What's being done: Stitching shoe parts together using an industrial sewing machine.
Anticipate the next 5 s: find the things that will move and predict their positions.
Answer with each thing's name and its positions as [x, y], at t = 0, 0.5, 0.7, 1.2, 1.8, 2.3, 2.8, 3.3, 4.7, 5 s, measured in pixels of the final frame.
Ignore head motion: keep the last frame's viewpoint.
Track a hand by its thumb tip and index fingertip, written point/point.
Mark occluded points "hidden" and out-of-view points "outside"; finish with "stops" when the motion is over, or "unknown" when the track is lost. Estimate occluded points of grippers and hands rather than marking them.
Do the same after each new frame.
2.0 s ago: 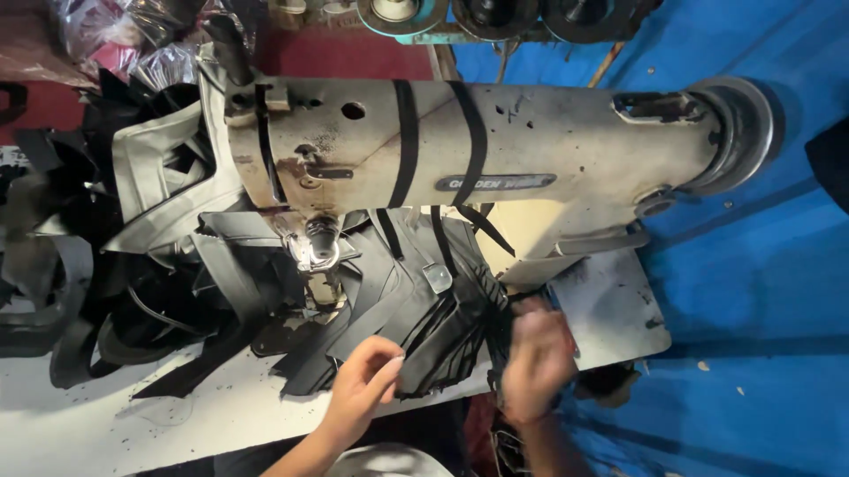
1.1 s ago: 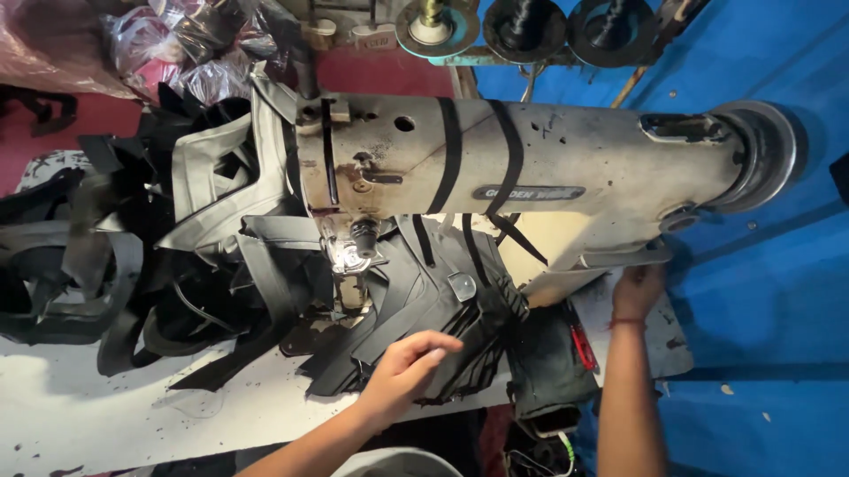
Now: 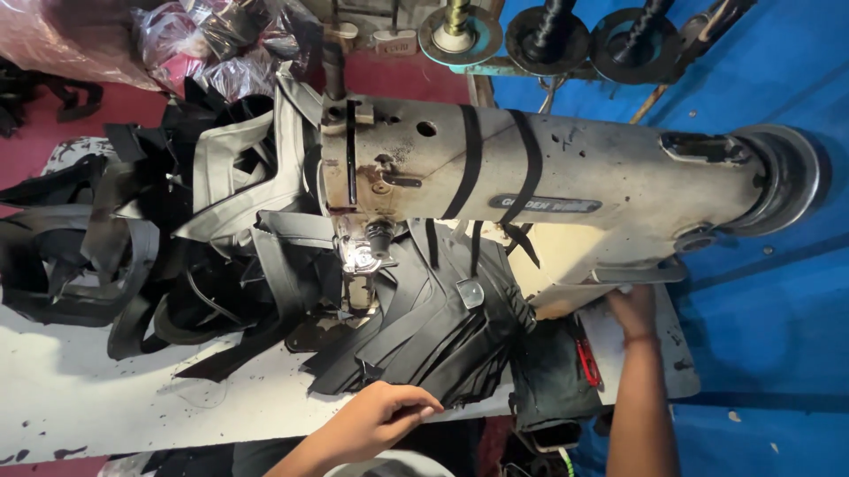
left hand: [426, 415]/[436, 411] [418, 475]/[429, 475] [410, 468]/[417, 464] [463, 421]/[467, 423] outside [385, 453]/[393, 441] [348, 441]/[361, 421] [283, 397]/[292, 390] [269, 318]/[291, 322] [340, 341]/[356, 352]
right hand: [605, 278]/[614, 264] [659, 270]/[656, 279] [624, 290]/[621, 282] [630, 264]/[634, 250] [644, 262]/[647, 253] [628, 259]/[638, 246] [632, 261]/[641, 242] [636, 268]/[654, 249] [341, 275]/[336, 267] [359, 293]/[366, 298]

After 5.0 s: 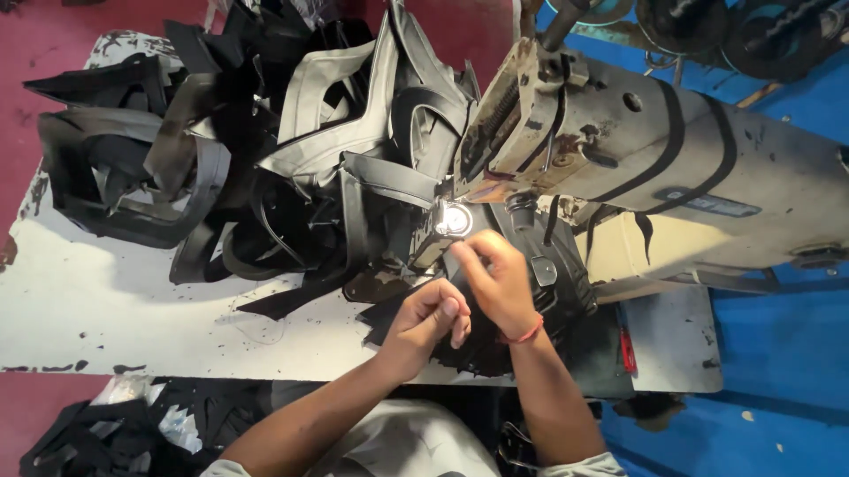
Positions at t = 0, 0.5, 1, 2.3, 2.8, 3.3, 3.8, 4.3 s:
left hand: [449, 299]/[458, 311] [447, 282]/[435, 275] [449, 229]/[415, 244] [466, 203]/[449, 169] [456, 228]/[452, 223] [445, 232]/[443, 232] [444, 242]/[442, 245] [430, 244]/[433, 249]
right hand: [460, 250]/[465, 256] [520, 297]/[507, 304] [462, 263]/[468, 266] unknown

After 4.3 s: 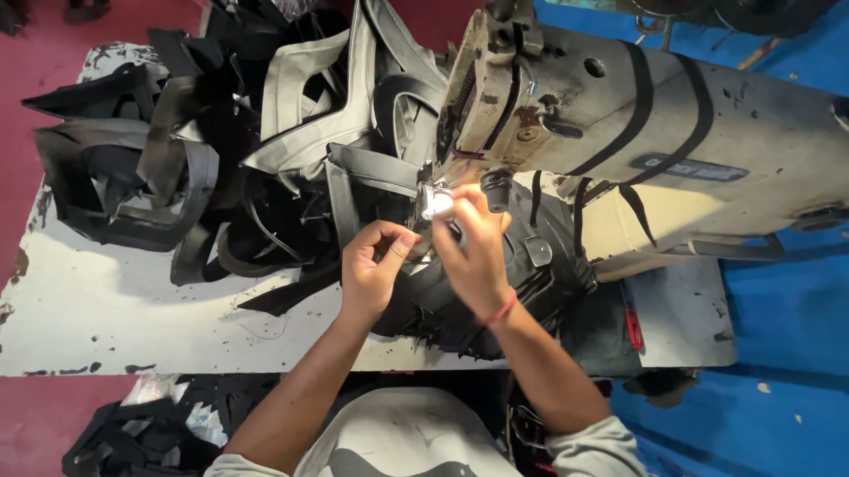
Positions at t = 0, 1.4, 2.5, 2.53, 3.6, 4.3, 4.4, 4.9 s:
small metal bobbin cover plate: [537, 250] [537, 250] [520, 249] [521, 246] [438, 203] [446, 205] stops
black V-shaped leather shoe piece: [344, 212] [344, 212] [344, 212] [344, 212] [344, 212] [348, 228] [350, 224] [384, 220]
left hand: [409, 235]/[412, 240] [427, 266]/[431, 261] [412, 273]/[417, 269] [412, 273]/[417, 269] [424, 285]/[430, 279] [347, 283]/[338, 266] [358, 279]/[346, 278] [387, 236]/[391, 230]
right hand: [432, 227]/[434, 217] [552, 293]/[550, 272] [527, 264]/[528, 252] [526, 260]/[527, 250] [437, 172]/[442, 166] [464, 225]/[453, 222] [467, 221]/[456, 218] [471, 215]/[460, 214]

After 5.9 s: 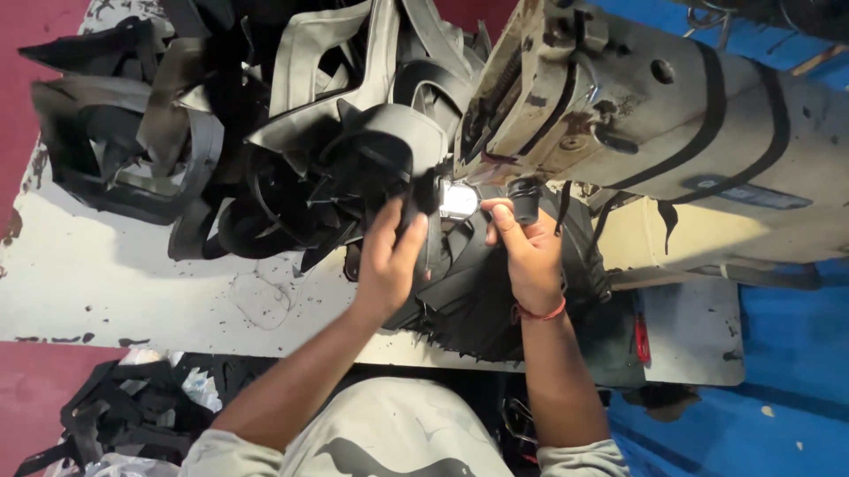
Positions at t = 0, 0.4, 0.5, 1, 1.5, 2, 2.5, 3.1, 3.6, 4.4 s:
black V-shaped leather shoe piece: [417, 179] [442, 153] [440, 148] [443, 144] [441, 141] [446, 105] stops
black V-shaped leather shoe piece: hidden hidden hidden hidden hidden [486, 270] [503, 258] [479, 280] [434, 252] [429, 236]
left hand: [421, 215]/[427, 205] [426, 168]/[445, 171] [425, 187]/[446, 180] [426, 200]/[435, 179] [422, 220]/[418, 188] [432, 239]/[436, 233] [510, 325]/[507, 299] [462, 361]/[472, 345] [429, 250]/[413, 194] [420, 254]/[414, 219]
right hand: [497, 211]/[485, 208] [497, 209]/[484, 208] [497, 209]/[485, 209] [497, 210]/[484, 207] [496, 204]/[487, 204] [561, 228]/[565, 217] [539, 268]/[554, 246] [529, 304]/[551, 269] [453, 265]/[455, 234] [448, 247]/[445, 210]

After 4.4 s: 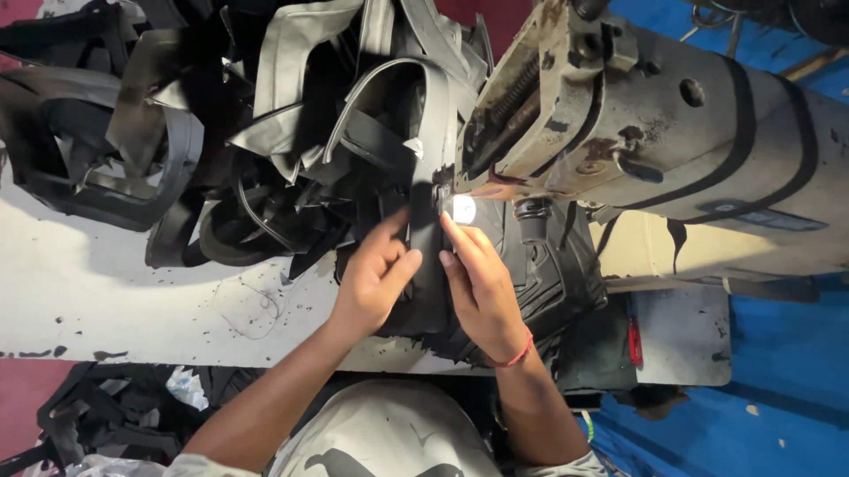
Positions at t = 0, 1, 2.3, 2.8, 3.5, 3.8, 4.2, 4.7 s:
black V-shaped leather shoe piece: [426, 245] [432, 206] [435, 177] [435, 121] [269, 179] stops
black V-shaped leather shoe piece: hidden hidden hidden [471, 285] [446, 256] [433, 267] [429, 239] [429, 227]
left hand: [414, 259]/[408, 221] [411, 216]/[418, 176] [422, 288]/[412, 247] [421, 240]/[416, 200] [432, 265]/[426, 234] [422, 258]/[419, 226] [418, 241]/[410, 215] [411, 255]/[418, 210]
right hand: [446, 256]/[443, 218] [446, 251]/[445, 213] [448, 249]/[447, 210] [511, 242]/[526, 223] [456, 290]/[465, 262] [452, 262]/[453, 228] [448, 248]/[447, 207] [451, 242]/[449, 209]

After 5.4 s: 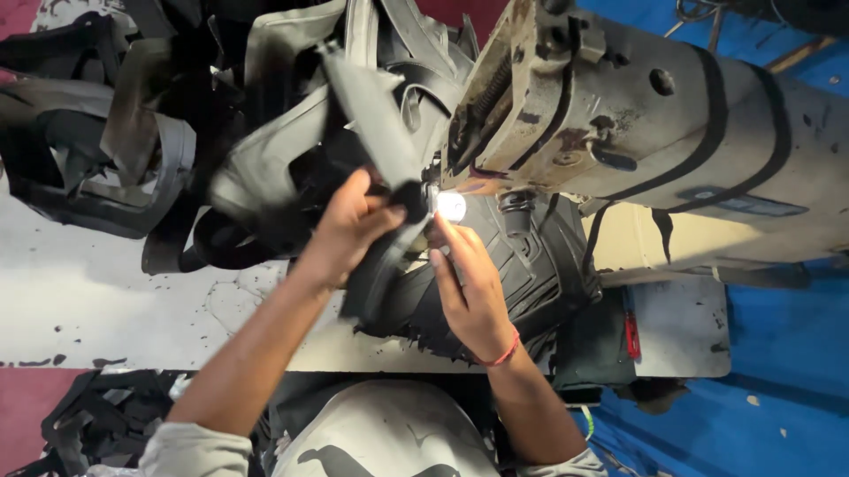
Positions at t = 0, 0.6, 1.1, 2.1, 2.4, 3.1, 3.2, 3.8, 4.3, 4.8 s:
black V-shaped leather shoe piece: [406, 199] [406, 194] [401, 142] [426, 99] stops
black V-shaped leather shoe piece: hidden hidden hidden [463, 294] [451, 288] [429, 257] [425, 254] [419, 250] [416, 233] [417, 202]
left hand: [406, 214]/[403, 181] [410, 266]/[397, 229] [405, 262]/[398, 225] [446, 287]/[452, 246] [436, 293]/[430, 252] [420, 260]/[411, 209] [419, 255]/[409, 205] [407, 273]/[400, 239] [396, 261]/[404, 220] [397, 207]/[406, 179]
right hand: [435, 254]/[436, 214] [431, 255]/[431, 216] [455, 224]/[474, 183] [445, 316]/[480, 309] [469, 294]/[475, 265] [438, 266]/[446, 229] [436, 259]/[441, 224] [436, 255]/[434, 214] [434, 249]/[432, 212] [439, 248]/[433, 209]

